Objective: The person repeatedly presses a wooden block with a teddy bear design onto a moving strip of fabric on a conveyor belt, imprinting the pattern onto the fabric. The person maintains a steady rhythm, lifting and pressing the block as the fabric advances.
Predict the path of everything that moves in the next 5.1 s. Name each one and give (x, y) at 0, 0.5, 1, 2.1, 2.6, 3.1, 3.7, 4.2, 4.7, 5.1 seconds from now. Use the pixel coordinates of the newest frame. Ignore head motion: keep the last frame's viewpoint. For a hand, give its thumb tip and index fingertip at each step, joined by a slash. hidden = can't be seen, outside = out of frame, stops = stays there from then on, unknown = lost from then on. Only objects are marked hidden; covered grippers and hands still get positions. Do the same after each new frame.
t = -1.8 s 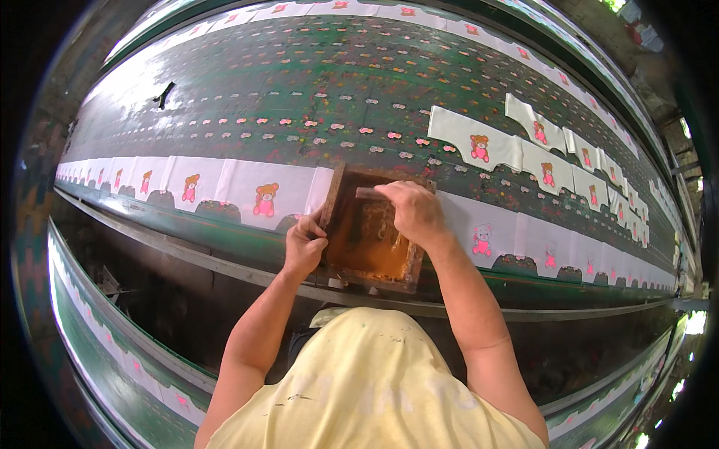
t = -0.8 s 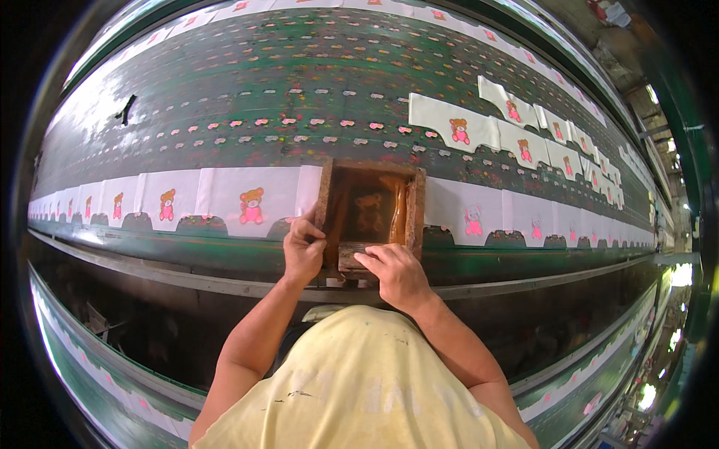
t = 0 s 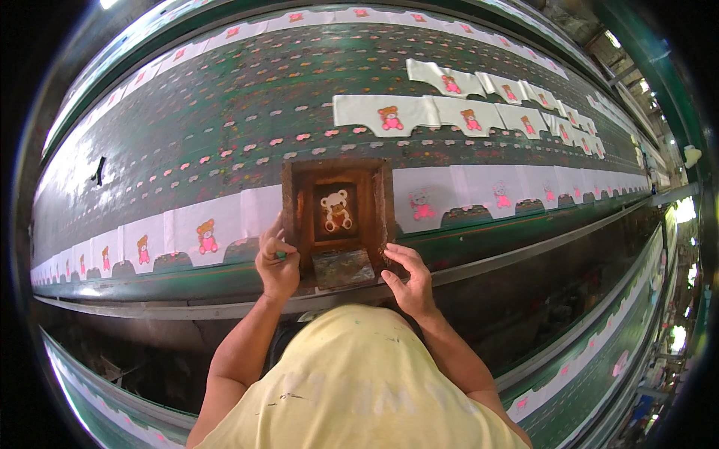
wooden printing screen frame with teddy bear stencil: (337, 222) (418, 212) (420, 212) (420, 209) (419, 212) (419, 211) (430, 210) (491, 201) (499, 201) (493, 202)
small wooden squeegee: (343, 268) (427, 250) (429, 249) (424, 188) (422, 198) (427, 246) (437, 251) (498, 235) (510, 232) (511, 230)
left hand: (293, 251)/(291, 251) (372, 239)/(371, 237) (371, 239)/(370, 237) (383, 234)/(381, 233) (383, 237)/(382, 237) (381, 237)/(381, 236) (388, 237)/(391, 234) (457, 225)/(462, 222) (462, 224)/(463, 222) (465, 221)/(465, 220)
right hand: (384, 272)/(388, 252) (458, 256)/(461, 239) (463, 252)/(465, 238) (443, 188)/(429, 181) (441, 201)/(423, 195) (443, 254)/(428, 244) (472, 250)/(475, 234) (521, 240)/(523, 227) (523, 243)/(526, 230) (523, 235)/(519, 226)

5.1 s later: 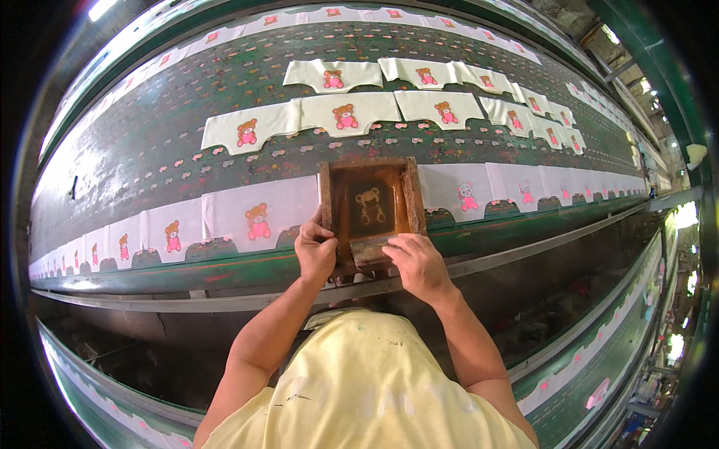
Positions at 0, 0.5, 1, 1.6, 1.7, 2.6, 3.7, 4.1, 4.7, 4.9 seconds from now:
wooden printing screen frame with teddy bear stencil: (371, 214) (372, 212) (368, 216) (371, 216) (371, 216) (371, 213) (464, 204) (453, 203) stops
small wooden squeegee: (375, 253) (380, 243) (373, 201) (371, 194) (370, 201) (379, 255) (468, 238) (477, 236) (472, 214) (464, 184)
left hand: (331, 238)/(326, 237) (332, 239)/(328, 238) (324, 242)/(320, 240) (328, 242)/(325, 240) (327, 243)/(325, 241) (329, 240)/(327, 237) (420, 226)/(420, 225) stops
right hand: (397, 259)/(387, 248) (399, 240)/(385, 234) (395, 199)/(379, 194) (389, 195)/(370, 189) (391, 203)/(371, 197) (403, 264)/(404, 244) (502, 242)/(503, 231) (485, 251)/(482, 238) (486, 213)/(473, 207) (478, 184)/(464, 178)

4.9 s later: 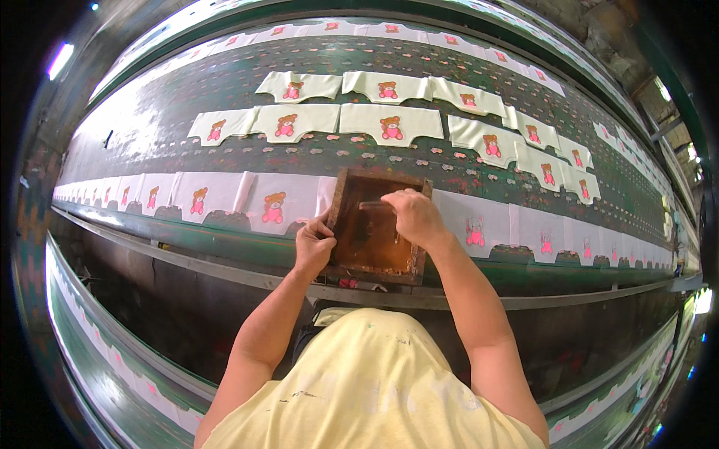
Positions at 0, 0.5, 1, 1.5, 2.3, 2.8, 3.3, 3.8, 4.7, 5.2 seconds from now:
wooden printing screen frame with teddy bear stencil: (377, 227) (379, 230) (380, 227) (379, 226) (459, 237) (471, 238) (466, 237) (471, 238) stops
small wooden squeegee: (382, 205) (379, 219) (372, 262) (373, 265) (455, 273) (467, 273) (474, 268) (479, 231) (472, 264) (474, 275)
left hand: (332, 240)/(329, 237) (332, 244)/(329, 240) (336, 245)/(335, 240) (337, 241)/(336, 237) (416, 248)/(418, 245) (421, 252)/(420, 248) (426, 252)/(423, 250) (430, 255)/(429, 253) stops
right hand: (401, 209)/(385, 200) (393, 227)/(376, 215) (380, 277)/(368, 260) (393, 278)/(400, 258) (487, 286)/(492, 271) (497, 291)/(503, 278) (485, 281)/(476, 268) (496, 235)/(484, 226) (485, 271)/(471, 259) (485, 290)/(490, 272)

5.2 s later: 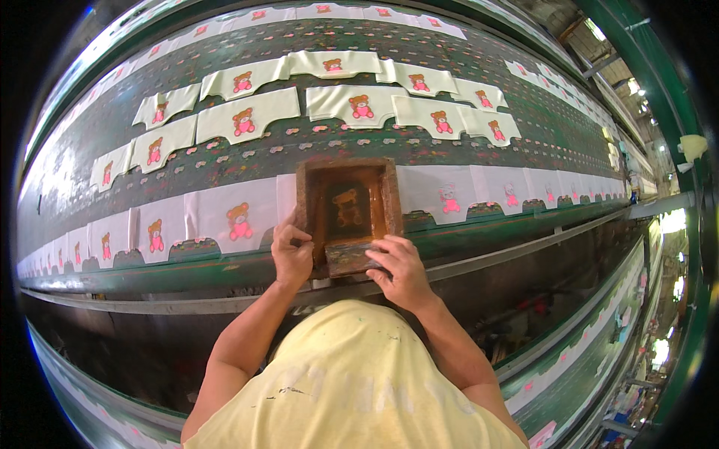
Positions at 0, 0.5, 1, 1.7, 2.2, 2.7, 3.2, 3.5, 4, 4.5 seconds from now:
wooden printing screen frame with teddy bear stencil: (348, 216) (404, 208) (376, 210) (236, 263) (237, 260) (238, 260) (241, 263) stops
small wooden squeegee: (353, 258) (407, 252) (378, 265) (259, 308) (260, 306) (261, 304) (265, 307) stops
pale pink fabric piece with teddy bear print: (286, 199) (286, 199) (286, 199) (286, 199) (369, 195) (370, 192) (371, 197) (349, 200) (338, 201) (325, 201)
left hand: (305, 243)/(304, 239) (355, 233)/(357, 233) (307, 255)/(297, 253) (215, 313)/(207, 315) (214, 310)/(209, 314) stops
right hand: (371, 272)/(371, 251) (441, 261)/(443, 244) (452, 279)/(446, 256) (321, 312)/(303, 293) (345, 232)/(346, 230) (342, 209)/(339, 206) (345, 185)/(345, 178) (319, 184)/(324, 181) (306, 172)/(306, 171) (309, 221)/(304, 217)

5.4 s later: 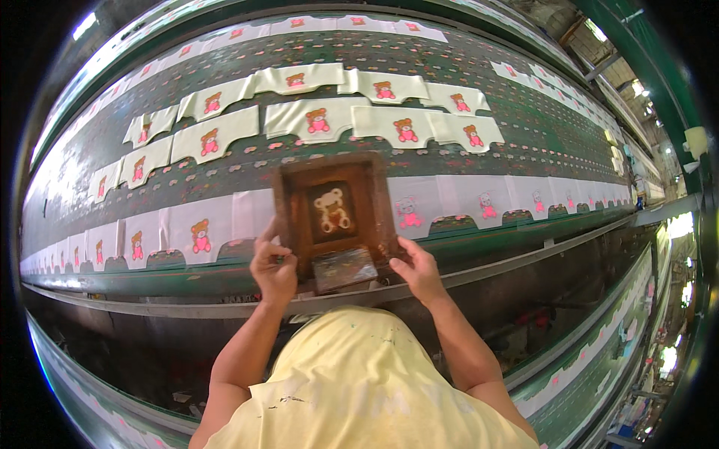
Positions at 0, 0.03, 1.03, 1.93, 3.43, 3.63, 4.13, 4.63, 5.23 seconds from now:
wooden printing screen frame with teddy bear stencil: (334, 221) (345, 214) (405, 217) (402, 215) (407, 215) (408, 216) (453, 211) (483, 208) (474, 210)
small wooden squeegee: (344, 269) (355, 261) (405, 257) (407, 245) (414, 244) (414, 239) (455, 236) (485, 233) (495, 236)
left hand: (285, 256)/(282, 255) (297, 252)/(294, 250) (361, 240)/(358, 240) (360, 240)/(360, 231) (368, 237)/(367, 212) (366, 240)/(371, 225) (415, 233)/(422, 229) (449, 229)/(451, 226) (445, 230)/(447, 227)
right hand: (386, 262)/(392, 238) (396, 258)/(401, 235) (452, 248)/(451, 233) (434, 240)/(420, 234) (436, 249)/(429, 236) (437, 245)/(439, 230) (476, 244)/(481, 231) (503, 240)/(508, 228) (508, 241)/(503, 235)

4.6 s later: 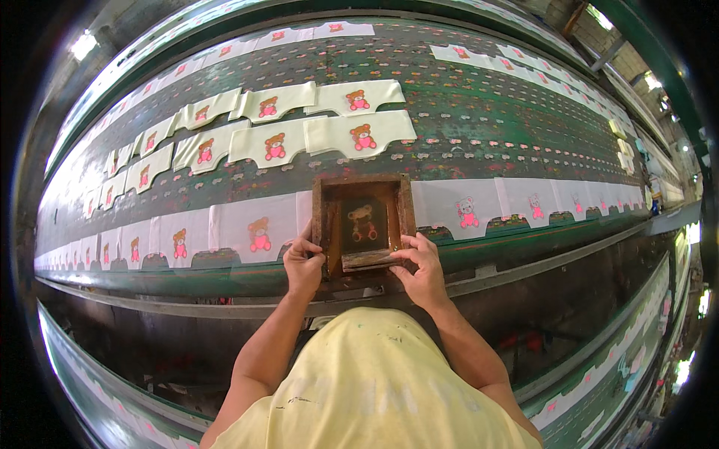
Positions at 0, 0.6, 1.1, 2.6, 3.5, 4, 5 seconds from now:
wooden printing screen frame with teddy bear stencil: (363, 229) (362, 230) (366, 228) (369, 229) (444, 223) (465, 221) (465, 219)
small wooden squeegee: (368, 259) (368, 265) (366, 210) (367, 271) (450, 262) (474, 256) (469, 210)
left hand: (322, 254)/(317, 252) (319, 255)/(316, 252) (323, 252)/(319, 249) (332, 251)/(329, 248) (404, 244)/(406, 242) (421, 243)/(421, 240) (425, 233)/(425, 226)
right hand: (393, 269)/(395, 255) (385, 272)/(376, 265) (388, 209)/(371, 202) (377, 288)/(378, 265) (481, 266)/(482, 250) (506, 260)/(506, 245) (489, 210)/(475, 203)

